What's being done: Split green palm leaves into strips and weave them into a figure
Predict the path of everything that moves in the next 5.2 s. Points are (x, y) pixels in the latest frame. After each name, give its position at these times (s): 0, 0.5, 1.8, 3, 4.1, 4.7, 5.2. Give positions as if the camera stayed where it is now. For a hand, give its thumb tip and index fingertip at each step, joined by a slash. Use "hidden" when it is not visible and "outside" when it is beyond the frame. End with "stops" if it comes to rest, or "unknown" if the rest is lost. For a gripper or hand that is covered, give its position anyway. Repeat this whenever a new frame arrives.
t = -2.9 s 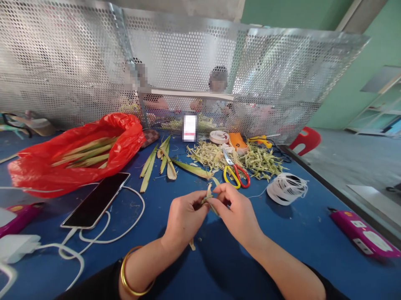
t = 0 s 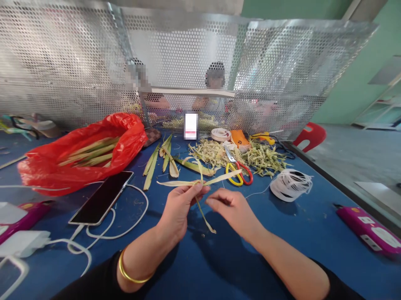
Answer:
pale green woven palm leaf strips: (202, 185) (209, 186) (211, 192) (218, 206) (221, 217) (221, 219) (211, 197)
left hand: (204, 184)/(205, 186) (213, 190)/(216, 191) (212, 187)/(209, 192) (225, 206)/(223, 208) (224, 217)/(225, 217) (228, 223)/(226, 227) (211, 193)/(215, 197)
right hand: (207, 200)/(206, 205) (213, 206)/(216, 213) (229, 178)/(228, 183) (218, 188)/(225, 199) (215, 197)/(218, 201) (214, 196)/(218, 202) (221, 183)/(226, 204)

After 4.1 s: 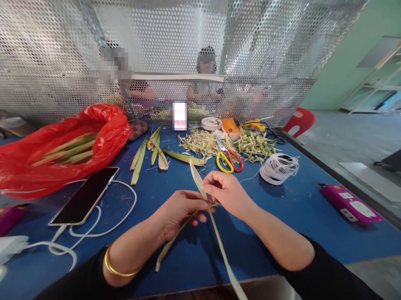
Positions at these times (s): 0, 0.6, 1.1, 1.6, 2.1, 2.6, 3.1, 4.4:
pale green woven palm leaf strips: (209, 206) (209, 208) (199, 188) (205, 195) (194, 179) (198, 182) stops
left hand: (212, 206)/(214, 205) (216, 211)/(214, 215) (199, 183)/(203, 187) (207, 194)/(208, 195) (197, 181)/(197, 178) (199, 183)/(195, 178) (191, 175)/(194, 177) (199, 181)/(199, 180)
right hand: (203, 187)/(206, 190) (202, 186)/(206, 192) (208, 173)/(215, 193) (207, 175)/(217, 185) (197, 195)/(200, 200) (200, 194)/(201, 204) (200, 187)/(205, 185) (206, 184)/(205, 193)

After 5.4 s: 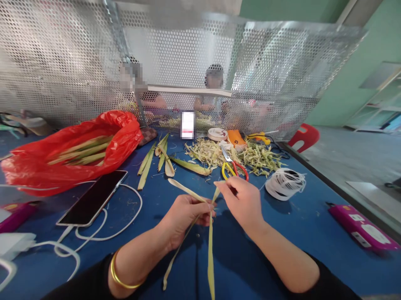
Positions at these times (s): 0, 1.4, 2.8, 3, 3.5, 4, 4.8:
pale green woven palm leaf strips: (212, 205) (210, 202) (208, 191) (205, 192) (211, 196) (203, 189) (202, 189)
left hand: (216, 205)/(216, 206) (215, 200)/(215, 203) (207, 191)/(208, 191) (204, 188)/(211, 190) (213, 198)/(212, 199) (207, 191)/(205, 187) (206, 193)/(204, 185)
right hand: (218, 183)/(226, 197) (213, 187)/(218, 197) (212, 191)/(211, 198) (215, 192)/(208, 190) (216, 184)/(212, 191) (206, 197)/(217, 207) (207, 195)/(211, 202)

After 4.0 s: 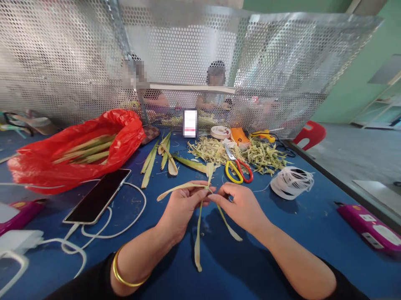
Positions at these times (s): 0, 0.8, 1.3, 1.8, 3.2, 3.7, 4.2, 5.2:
pale green woven palm leaf strips: (207, 187) (206, 187) (216, 182) (215, 185) (201, 199) (191, 188) (197, 195) (206, 186)
left hand: (211, 190)/(209, 186) (210, 191)/(209, 183) (209, 196)/(213, 182) (214, 196)/(212, 181) (212, 191)/(211, 203) (194, 178)/(201, 183) (209, 189)/(209, 196) (214, 193)/(216, 188)
right hand: (210, 195)/(221, 205) (211, 193)/(216, 201) (221, 185)/(219, 191) (222, 186)/(218, 189) (205, 197)/(207, 205) (201, 211)/(196, 210) (193, 213)/(192, 217) (213, 183)/(214, 186)

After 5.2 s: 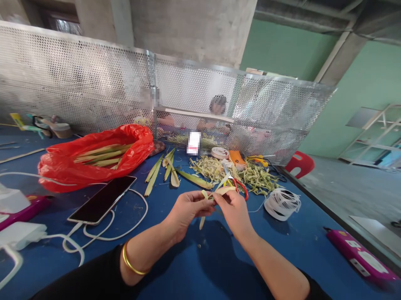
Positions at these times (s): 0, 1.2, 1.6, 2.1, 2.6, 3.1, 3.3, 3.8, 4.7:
left hand: (215, 201)/(216, 198) (212, 200)/(212, 203) (213, 202)/(212, 205) (207, 193)/(205, 192) (208, 193)/(207, 192) (214, 199)/(216, 207) (215, 201)/(214, 204) (209, 194)/(205, 197) (209, 199)/(209, 201)
right hand: (214, 193)/(214, 198) (212, 197)/(212, 204) (211, 198)/(214, 204) (211, 198)/(212, 202) (210, 196)/(208, 202) (212, 195)/(213, 199) (211, 196)/(214, 201) (218, 201)/(210, 198) (214, 202)/(222, 218)

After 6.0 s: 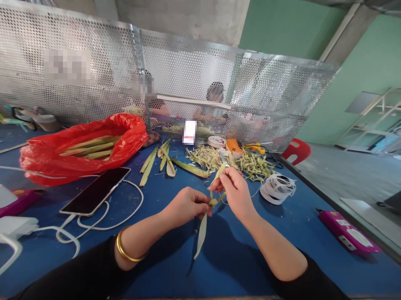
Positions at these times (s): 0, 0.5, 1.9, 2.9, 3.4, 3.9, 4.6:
pale green woven palm leaf strips: (212, 201) (208, 193) (201, 184) (199, 186) (202, 183) (204, 185) (208, 194)
left hand: (209, 209)/(213, 216) (217, 200)/(213, 209) (207, 183)/(205, 189) (206, 182)/(202, 184) (203, 176)/(206, 189) (209, 184)/(206, 190) (215, 194)/(213, 197)
right hand: (220, 173)/(221, 182) (213, 180)/(212, 187) (217, 174)/(214, 180) (193, 197)/(195, 214) (212, 179)/(212, 182) (215, 180)/(215, 185) (208, 184)/(210, 190)

